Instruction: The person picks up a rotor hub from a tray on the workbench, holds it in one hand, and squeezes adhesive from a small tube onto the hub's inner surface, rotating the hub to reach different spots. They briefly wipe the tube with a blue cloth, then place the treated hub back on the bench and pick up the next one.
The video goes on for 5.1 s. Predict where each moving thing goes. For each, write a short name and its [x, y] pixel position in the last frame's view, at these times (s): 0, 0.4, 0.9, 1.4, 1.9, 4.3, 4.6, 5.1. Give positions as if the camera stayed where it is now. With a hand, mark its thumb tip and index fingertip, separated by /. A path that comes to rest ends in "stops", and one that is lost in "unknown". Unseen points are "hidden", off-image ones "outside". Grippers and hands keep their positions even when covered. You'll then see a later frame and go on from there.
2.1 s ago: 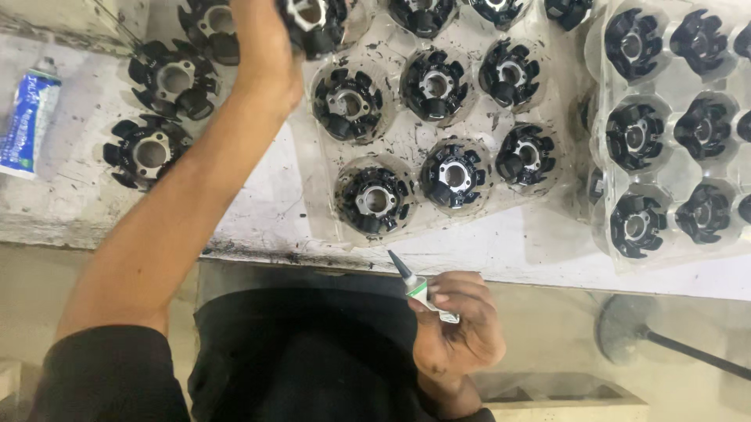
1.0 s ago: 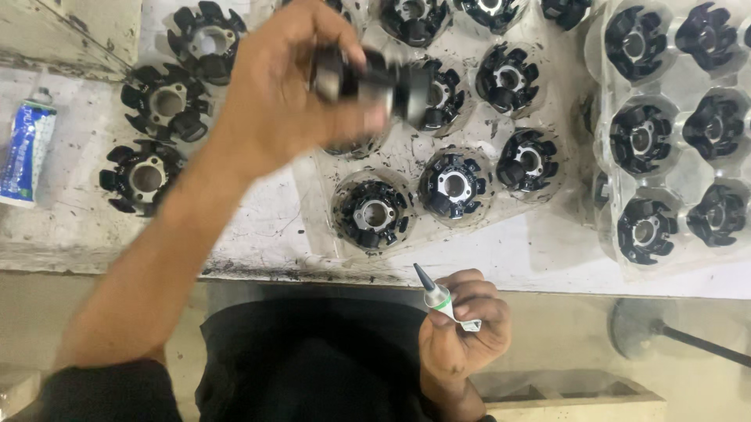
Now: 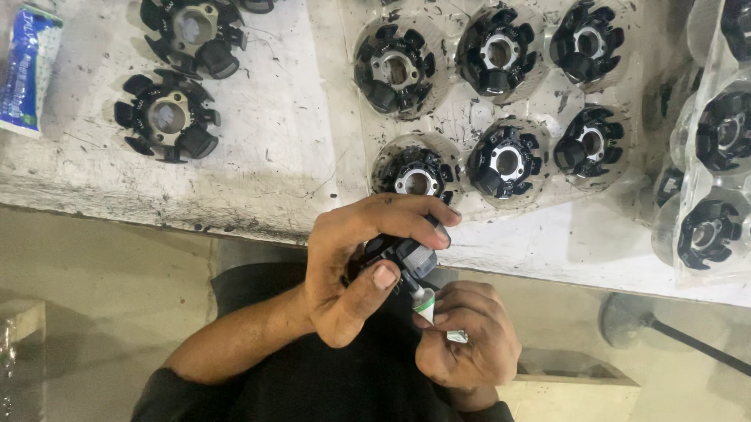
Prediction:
small white adhesive tube with nozzle: [425, 306] [428, 308] [427, 308] [447, 308] [439, 307] [495, 298] [466, 300] [417, 328]
black rotor hub with metal center: [393, 258] [403, 248] [398, 239] [388, 226] [394, 236] hidden hidden hidden
black rotor hub with metal center: hidden hidden hidden hidden hidden outside [401, 238] [362, 298]
left hand: [386, 269]/[424, 244] [389, 253]/[429, 233] [381, 240]/[422, 224] [343, 194]/[396, 174] [357, 199]/[408, 184] outside/[422, 7] [340, 259]/[366, 158] [366, 318]/[393, 258]
right hand: [435, 307]/[446, 316] [440, 307]/[451, 314] [436, 305]/[447, 313] [430, 292]/[460, 314] [438, 305]/[455, 315] [484, 294]/[508, 308] [457, 298]/[483, 311] [421, 318]/[438, 339]

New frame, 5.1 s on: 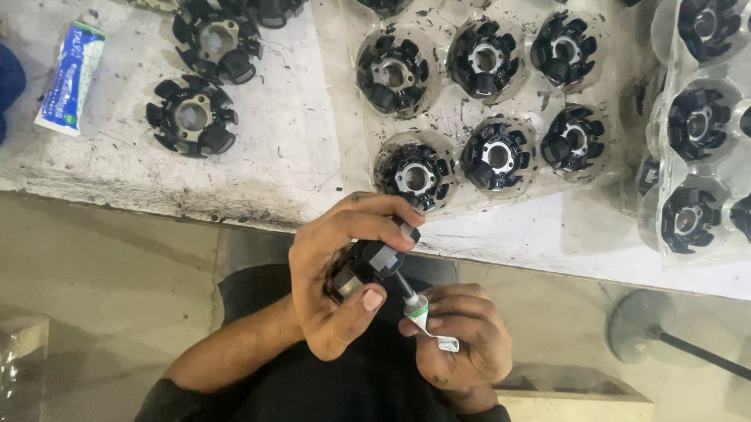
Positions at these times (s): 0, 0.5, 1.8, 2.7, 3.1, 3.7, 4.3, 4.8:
small white adhesive tube with nozzle: [418, 313] [410, 313] [433, 302] [428, 309] [428, 312] [453, 316] [448, 292] [448, 287]
black rotor hub with metal center: [366, 263] [369, 265] [372, 233] [377, 240] [379, 241] [386, 194] [444, 63] outside
left hand: [370, 287]/[394, 234] [378, 280]/[404, 245] [332, 211]/[380, 186] [346, 215]/[389, 190] [350, 214]/[393, 195] [355, 148]/[406, 141] unknown
right hand: [422, 305]/[438, 321] [421, 315]/[427, 317] [420, 295]/[448, 294] [413, 304]/[436, 295] [417, 309]/[435, 299] [439, 313]/[456, 299] [438, 297]/[454, 281] [437, 292]/[451, 276]

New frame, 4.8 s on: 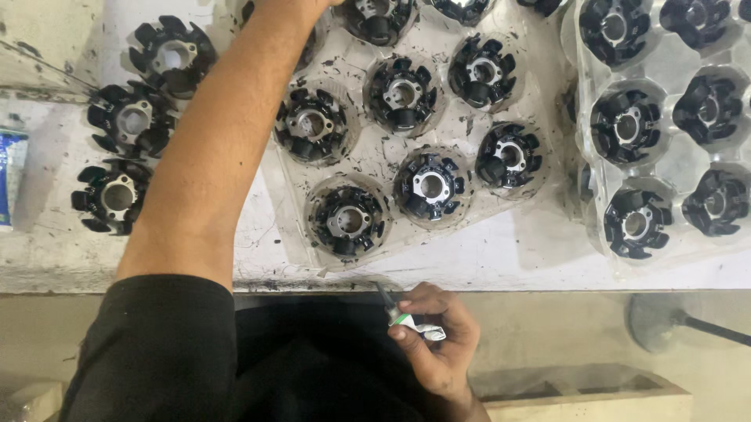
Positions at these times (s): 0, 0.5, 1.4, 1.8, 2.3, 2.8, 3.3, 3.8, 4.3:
small white adhesive tube with nozzle: [405, 321] [437, 319] [394, 348] [392, 354] [391, 360] [390, 359] [417, 361] [414, 361] [422, 354]
black rotor hub with metal center: hidden hidden [347, 280] [346, 299] [351, 292] [345, 276] [355, 282] stops
right hand: [393, 328]/[407, 309] [426, 315]/[438, 303] [390, 338]/[388, 328] [393, 346]/[384, 334] [388, 350]/[384, 339] [386, 354]/[384, 339] [399, 347]/[413, 342] [393, 346]/[409, 343] [398, 350]/[413, 342]

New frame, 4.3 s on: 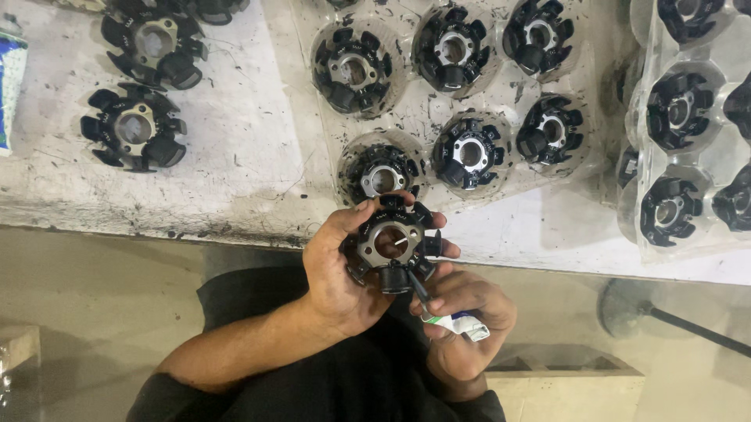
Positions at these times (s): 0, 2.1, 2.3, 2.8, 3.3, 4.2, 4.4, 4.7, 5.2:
small white adhesive tube with nozzle: [446, 321] [453, 251] [507, 257] [485, 307] [422, 319] [418, 327] [416, 327] [415, 326] [438, 321]
black rotor hub with metal center: hidden hidden [579, 62] [455, 214] [387, 242] [398, 239] [398, 239] [398, 235] [381, 225]
left hand: [360, 203]/[410, 201] outside [549, 94]/[522, 81] [429, 267]/[428, 166] [380, 281]/[418, 222] [392, 263]/[429, 234] [394, 259]/[428, 232] [385, 245]/[422, 220] [344, 193]/[396, 178]
right hand: [422, 316]/[437, 309] [446, 240]/[462, 232] [505, 248]/[522, 240] [488, 319]/[486, 291] [410, 311]/[418, 300] [405, 311]/[411, 310] [401, 312]/[410, 311] [404, 311]/[409, 308] [419, 304]/[430, 300]

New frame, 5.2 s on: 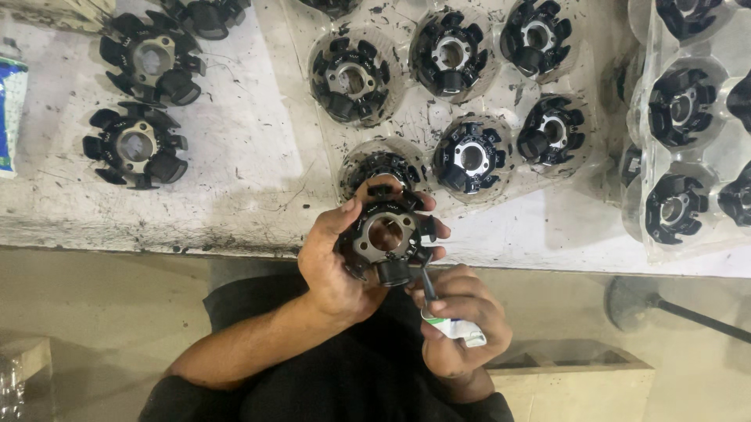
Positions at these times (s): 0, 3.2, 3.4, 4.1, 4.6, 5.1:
small white adhesive tube with nozzle: [445, 326] [393, 281] [391, 282] [416, 305] [396, 337] [397, 334]
black rotor hub with metal center: [385, 234] outside outside outside hidden hidden
black rotor hub with metal center: hidden hidden [470, 158] [313, 224] [339, 282] [347, 278]
left hand: [346, 202]/[398, 185] outside [480, 154]/[457, 166] [263, 230]/[331, 155] [328, 309]/[369, 256] [342, 302]/[379, 257]
right hand: [425, 309]/[435, 305] [370, 266]/[393, 259] [373, 270]/[392, 261] [402, 298]/[408, 288] [392, 325]/[379, 318] [395, 321]/[380, 313]

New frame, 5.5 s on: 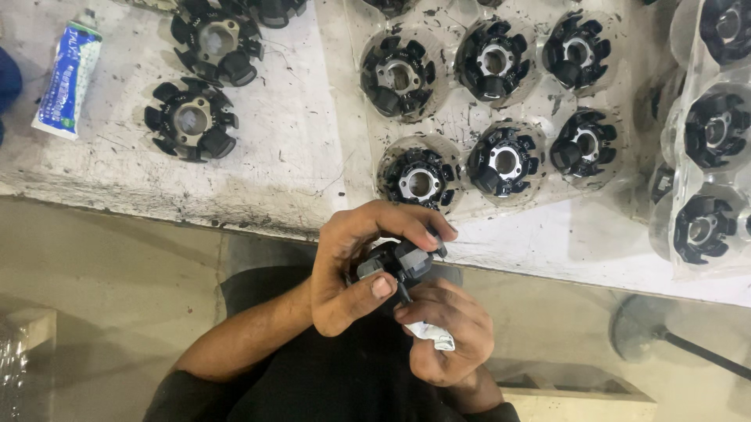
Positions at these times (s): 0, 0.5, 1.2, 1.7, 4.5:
small white adhesive tube with nozzle: [424, 331] [426, 335] [444, 334] [445, 335] [455, 279]
left hand: [386, 280]/[420, 247] [379, 265]/[415, 234] [351, 210]/[408, 200] [355, 211]/[410, 204] outside
right hand: [420, 322]/[409, 308] [423, 318]/[411, 311] [434, 310]/[429, 313] [438, 315]/[426, 314] [453, 262]/[462, 252]

